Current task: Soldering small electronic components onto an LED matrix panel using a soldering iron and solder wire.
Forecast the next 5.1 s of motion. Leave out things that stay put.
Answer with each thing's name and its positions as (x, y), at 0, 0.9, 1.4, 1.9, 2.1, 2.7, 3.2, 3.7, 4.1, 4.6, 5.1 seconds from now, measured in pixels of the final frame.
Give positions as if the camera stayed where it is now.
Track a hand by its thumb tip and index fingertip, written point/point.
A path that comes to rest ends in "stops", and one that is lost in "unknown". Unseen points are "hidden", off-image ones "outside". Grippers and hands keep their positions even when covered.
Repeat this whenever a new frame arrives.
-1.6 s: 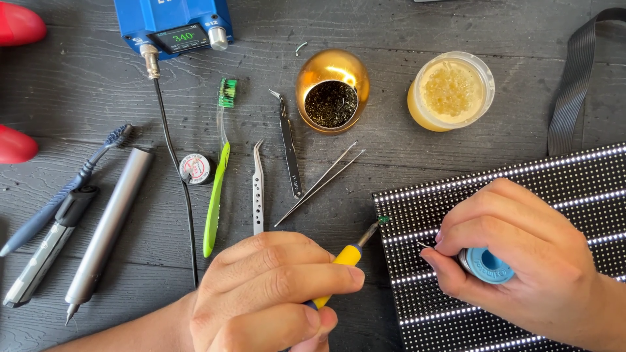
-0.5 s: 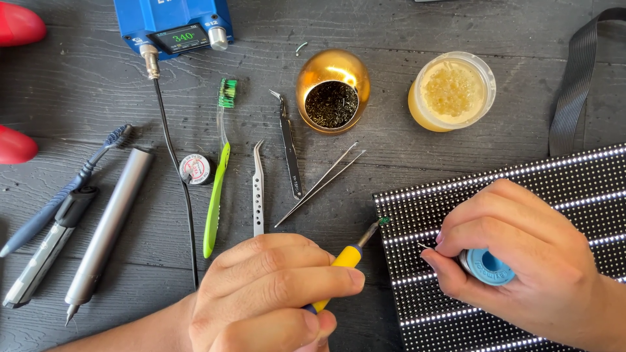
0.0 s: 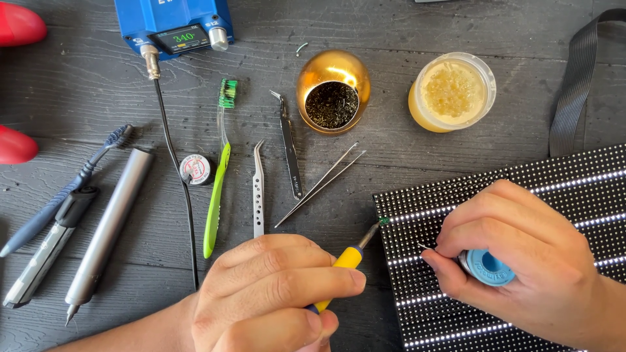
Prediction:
soldering iron with blue handle and yellow grip: (344, 262) (344, 263) (343, 265) (342, 265) (341, 263) (315, 269) (320, 273) (319, 274) (315, 275) (310, 301) (344, 265)
left hand: (329, 328)/(312, 322) (331, 326)/(310, 324) (329, 328)/(307, 325) (327, 332)/(306, 324) (324, 333)/(296, 329) (285, 270)/(282, 266) (289, 274)/(287, 271) (288, 276)/(285, 272) (287, 276)/(285, 272) (296, 335)/(273, 320) (321, 334)/(301, 324)

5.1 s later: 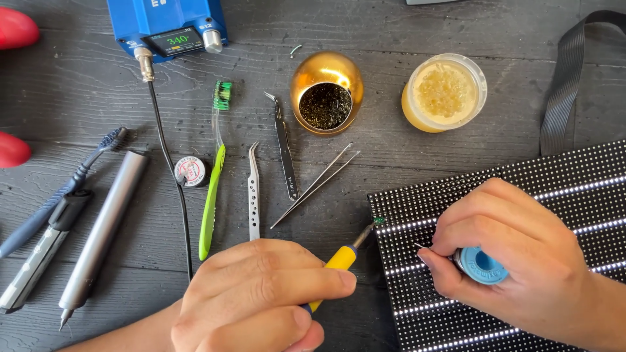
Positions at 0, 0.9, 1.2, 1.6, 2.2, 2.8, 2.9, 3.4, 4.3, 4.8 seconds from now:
left hand: (315, 330)/(296, 321) (316, 328)/(298, 319) (321, 327)/(302, 321) (322, 322)/(304, 320) (320, 322)/(301, 321) (325, 324)/(302, 323) (327, 323)/(302, 320) (328, 325)/(303, 324) (329, 322)/(305, 324) (328, 319)/(304, 326)

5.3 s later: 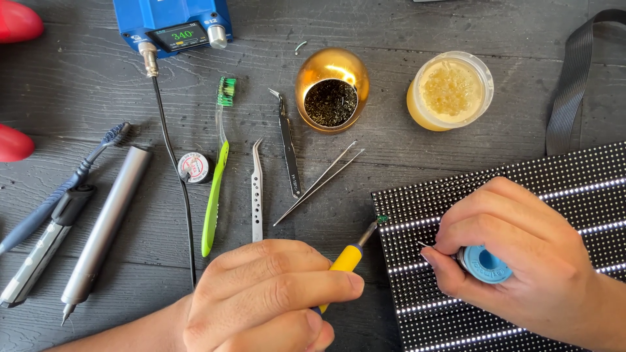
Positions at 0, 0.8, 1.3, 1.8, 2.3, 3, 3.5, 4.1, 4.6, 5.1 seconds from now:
soldering iron with blue handle and yellow grip: (343, 262) (341, 264) (299, 266) (308, 238) (309, 228) (309, 227) (307, 227) (339, 262) stops
left hand: (334, 312)/(308, 323) (332, 312)/(307, 328) (266, 289)/(270, 275) (268, 229)/(273, 229) (269, 212)/(277, 218) (269, 210)/(279, 219) (267, 212)/(276, 218) (304, 336)/(301, 315) (315, 322)/(304, 317) (317, 327)/(301, 317)

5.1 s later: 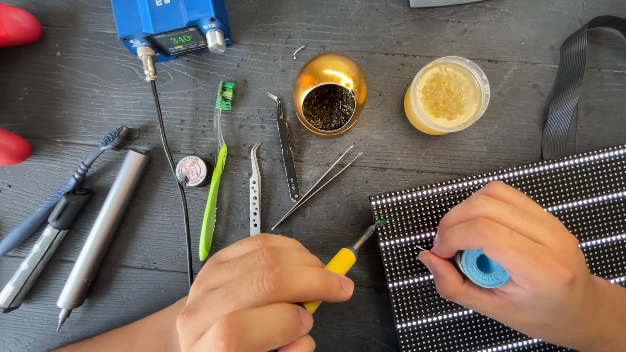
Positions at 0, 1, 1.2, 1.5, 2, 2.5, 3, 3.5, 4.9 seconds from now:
left hand: (313, 332)/(298, 322) (315, 333)/(302, 325) (317, 327)/(301, 326) (316, 325)/(300, 326) (318, 322)/(302, 326) (319, 320)/(301, 325) (316, 332)/(301, 326) (313, 335)/(301, 329) (318, 326)/(302, 329)

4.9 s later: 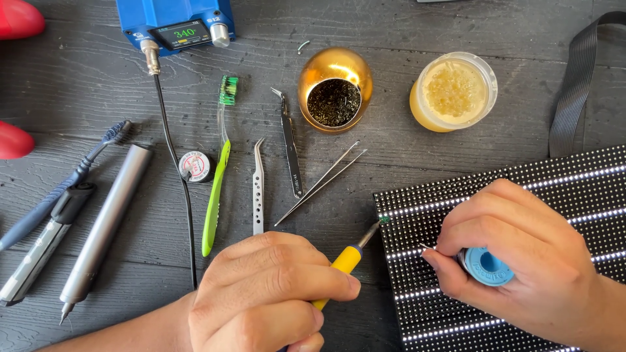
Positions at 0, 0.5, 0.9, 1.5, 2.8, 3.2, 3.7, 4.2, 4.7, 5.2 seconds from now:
soldering iron with blue handle and yellow grip: (343, 263) (343, 263) (343, 263) (343, 264) (340, 265) (308, 280) (319, 256) (321, 246) (321, 243) (313, 275)
left hand: (324, 322)/(307, 325) (321, 327)/(305, 325) (322, 329)/(306, 324) (314, 339)/(306, 323) (311, 330)/(302, 324) (286, 308)/(294, 288) (281, 257)/(289, 256) (284, 237)/(288, 238) (282, 231)/(292, 234) (281, 301)/(292, 284)

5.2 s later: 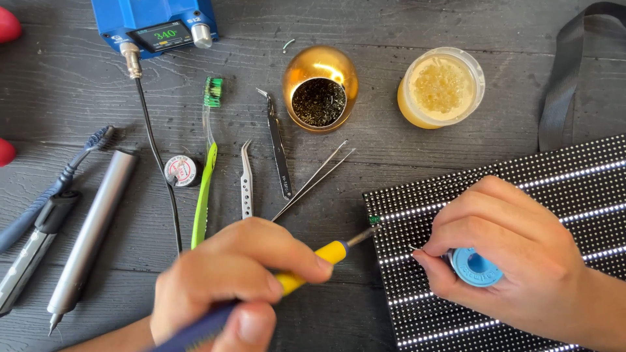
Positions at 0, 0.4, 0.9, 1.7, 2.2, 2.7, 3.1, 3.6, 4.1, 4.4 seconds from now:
soldering iron with blue handle and yellow grip: (291, 282) (323, 259) (323, 261) (324, 263) (324, 263) (323, 266) (320, 266) (301, 284) (289, 279) (289, 279)
light blue spool of solder wire: (476, 266) (473, 264) (473, 265) (474, 266) (474, 266) (473, 265) (473, 267) (456, 263) (441, 262) (442, 261)
left hand: (255, 311)/(271, 291) (283, 331)/(290, 311) (283, 335)/(290, 315) (290, 331)/(293, 321) (293, 326)/(291, 322) (293, 336)/(294, 327) (306, 323)/(298, 330) (284, 322)/(309, 303) (265, 314)/(299, 297) (264, 312)/(299, 296)
right hand: (413, 252)/(430, 251) (410, 251)/(430, 249) (410, 252)/(432, 251) (410, 253)/(430, 251) (410, 252)/(432, 253) (411, 255)/(431, 253) (410, 254)/(430, 252) (397, 250)/(414, 251) (386, 249)/(405, 250) (386, 250)/(404, 251)

